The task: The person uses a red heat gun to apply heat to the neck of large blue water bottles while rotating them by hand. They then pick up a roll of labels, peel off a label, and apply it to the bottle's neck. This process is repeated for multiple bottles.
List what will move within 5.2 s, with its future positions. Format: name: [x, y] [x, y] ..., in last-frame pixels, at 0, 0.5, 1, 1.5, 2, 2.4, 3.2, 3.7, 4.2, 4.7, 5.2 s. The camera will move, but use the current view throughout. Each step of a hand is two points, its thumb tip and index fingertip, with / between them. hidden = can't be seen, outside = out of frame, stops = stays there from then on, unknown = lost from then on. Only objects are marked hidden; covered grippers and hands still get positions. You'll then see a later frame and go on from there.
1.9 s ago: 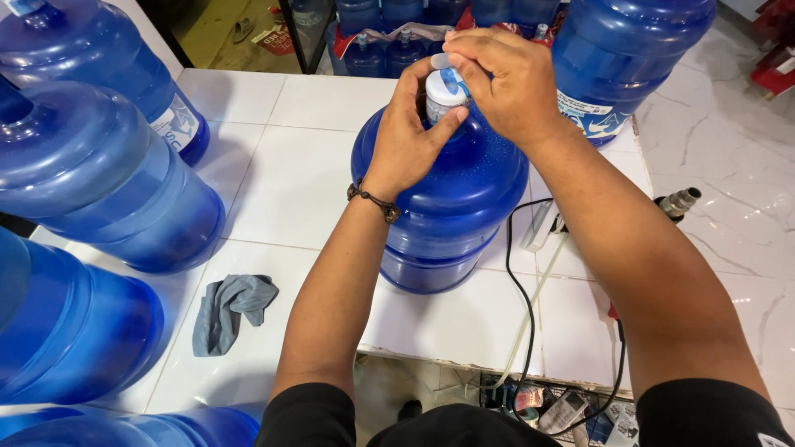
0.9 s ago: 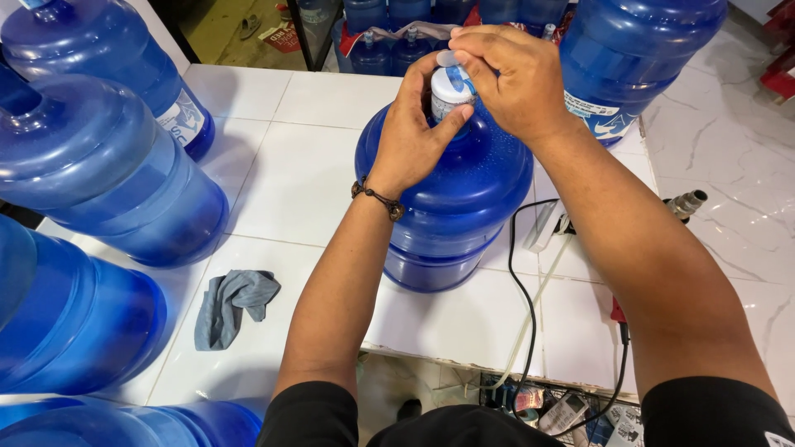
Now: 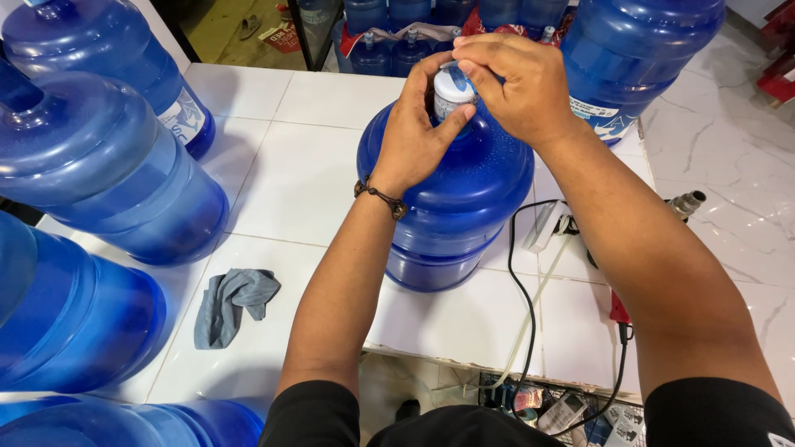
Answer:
large blue water bottle: [443, 184] [443, 184] [443, 184] [443, 184] [443, 184] [443, 184] [443, 184] [441, 169] [491, 86] [500, 73] [493, 96]
small printed label sticker: [456, 73] [456, 73] [468, 78] [471, 77] [473, 76] [473, 76] [473, 76] [473, 76] hidden hidden hidden
left hand: [473, 107]/[456, 56] [473, 106]/[457, 61] [475, 110]/[461, 63] [483, 106]/[488, 75] [481, 108]/[445, 63] [486, 108]/[465, 64] [431, 264]/[372, 222] [450, 276]/[394, 218] [478, 161]/[430, 108] [495, 124]/[445, 83] [492, 163]/[469, 128]
right hand: [463, 58]/[455, 52] [464, 58]/[458, 55] [517, 75]/[519, 18] [555, 166]/[557, 125] [563, 229]/[562, 191] [584, 255]/[583, 220] [496, 294]/[512, 260] [448, 278]/[507, 228] [474, 167]/[535, 133] [495, 139]/[547, 104] [503, 234]/[515, 194]

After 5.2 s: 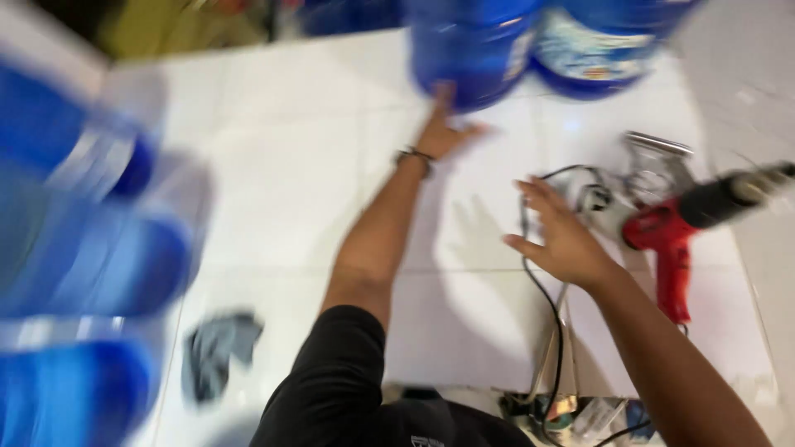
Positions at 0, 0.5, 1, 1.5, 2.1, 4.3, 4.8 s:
large blue water bottle: outside outside outside [148, 401] [356, 244] [220, 383] [231, 377]
left hand: [483, 136]/[448, 91] outside outside [122, 420]/[141, 392] [275, 287]/[279, 265] [264, 192]/[216, 142] [268, 191]/[222, 144]
right hand: [507, 242]/[517, 185] [367, 419]/[343, 393] outside [305, 302]/[287, 270] [692, 236]/[697, 242] unknown

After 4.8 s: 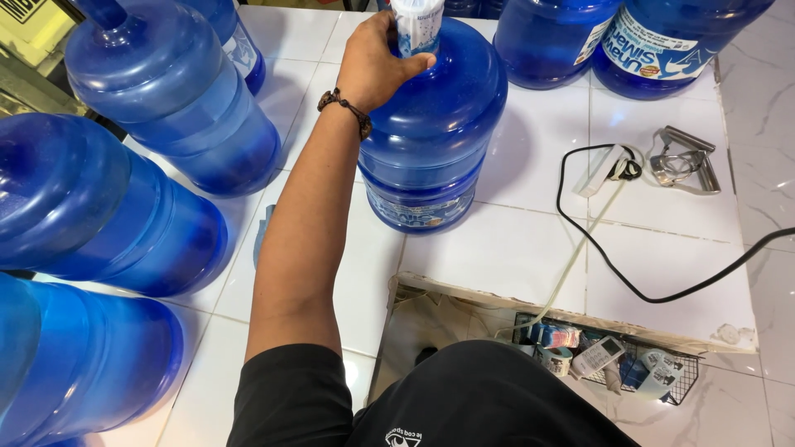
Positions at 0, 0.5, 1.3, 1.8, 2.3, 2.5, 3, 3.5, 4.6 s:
large blue water bottle: [427, 124] [435, 126] [434, 130] [443, 130] [445, 137] [456, 134] [472, 130] [463, 125] [470, 145]
red heat gun: hidden [782, 62] [703, 72] [758, 64] [746, 67] [733, 52] [728, 82] [725, 116] [739, 167]
left hand: [435, 60]/[412, 25] [439, 60]/[416, 30] [425, 92]/[423, 36] [424, 171]/[410, 43] [462, 139]/[396, 62] [490, 129]/[408, 66] [467, 185]/[439, 69] [503, 142]/[442, 73] [507, 169]/[435, 122]

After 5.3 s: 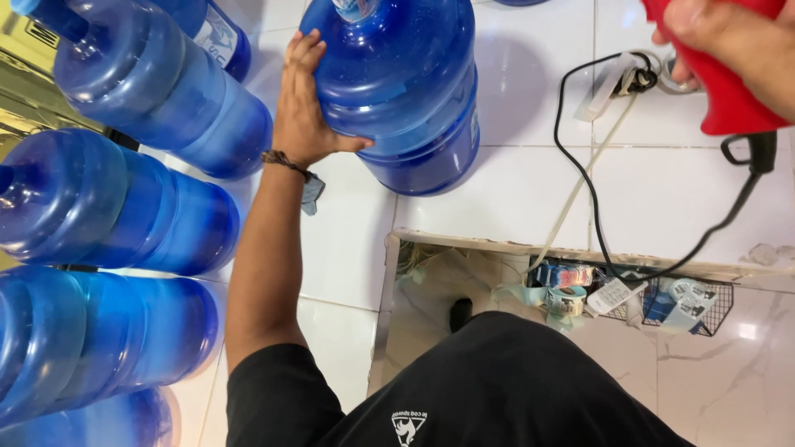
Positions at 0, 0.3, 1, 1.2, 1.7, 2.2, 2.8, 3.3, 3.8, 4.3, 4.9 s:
large blue water bottle: [400, 82] [395, 83] [394, 68] [380, 59] [370, 58] [378, 70] [401, 80] [405, 81] [404, 79] [411, 80] [408, 86]
red heat gun: [720, 37] [733, 37] [685, 5] outside outside outside outside outside outside [710, 2] [720, 12]
left hand: [374, 147]/[322, 45] [423, 125]/[338, 57] [395, 129]/[327, 51] [344, 129]/[296, 38] [332, 129]/[284, 26] [400, 116]/[313, 50] [403, 143]/[341, 40] [437, 115]/[354, 45] [458, 99]/[365, 50] [386, 142]/[320, 37] [447, 116]/[348, 66]
right hand: [677, 2]/[665, 37] outside/[675, 8] outside outside outside/[589, 6] [634, 9]/[633, 12] [711, 16]/outside [714, 19]/outside outside/[736, 17] [688, 36]/[689, 40] [698, 90]/[702, 91]

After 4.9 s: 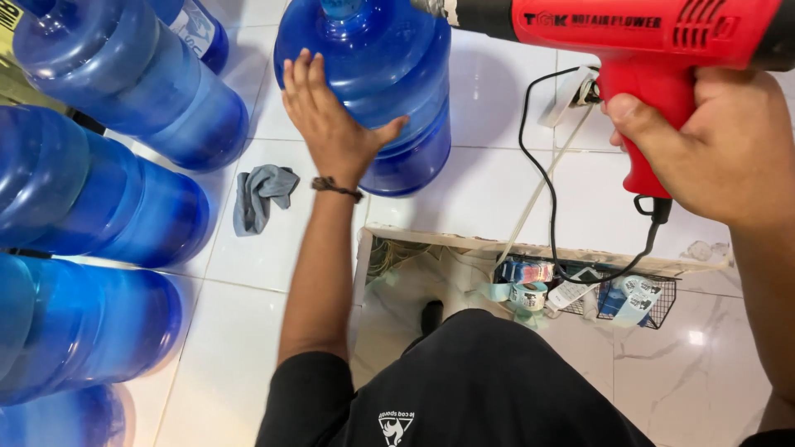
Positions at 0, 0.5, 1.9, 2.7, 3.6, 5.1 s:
large blue water bottle: [373, 82] [364, 86] [376, 65] [356, 96] [396, 64] [370, 81]
red heat gun: [634, 31] outside outside [626, 27] [678, 32] [624, 37]
left hand: [410, 114]/[316, 59] [342, 148]/[281, 54] outside [379, 129]/[298, 64] [377, 130]/[377, 136] [429, 78]/[322, 40]
right hand: [617, 97]/[623, 100] [653, 17]/outside [637, 64]/[663, 52] [632, 105]/[651, 67] [673, 132]/[665, 139] [627, 121]/[662, 117]

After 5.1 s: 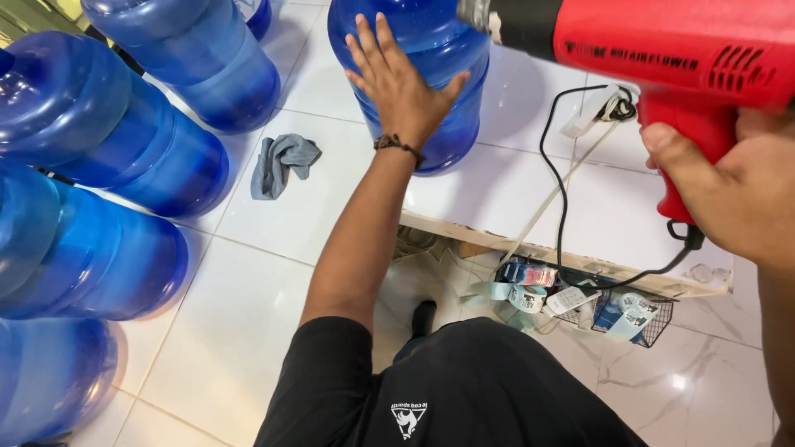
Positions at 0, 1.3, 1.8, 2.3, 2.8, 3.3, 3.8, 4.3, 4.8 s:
large blue water bottle: [414, 65] [432, 55] [437, 55] [438, 55] [456, 49] [464, 63] stops
red heat gun: [665, 50] [642, 35] [693, 55] outside [724, 56] [718, 107] [714, 196] [631, 170] [640, 180]
left hand: [468, 72]/[376, 17] [483, 89]/[406, 20] [448, 97]/[379, 12] [422, 100]/outside [518, 70]/[427, 15] [521, 142]/[526, 125] [557, 229]/[572, 195] [643, 181]/[629, 144] [646, 163]/[631, 131]
right hand: [656, 128]/[688, 130] [618, 119]/[644, 83] [654, 139]/[670, 119] [693, 40]/[680, 42] [681, 152]/[741, 84] [669, 190]/[715, 121] [690, 243]/[660, 210] [612, 267]/[606, 262] [638, 323]/[638, 328]

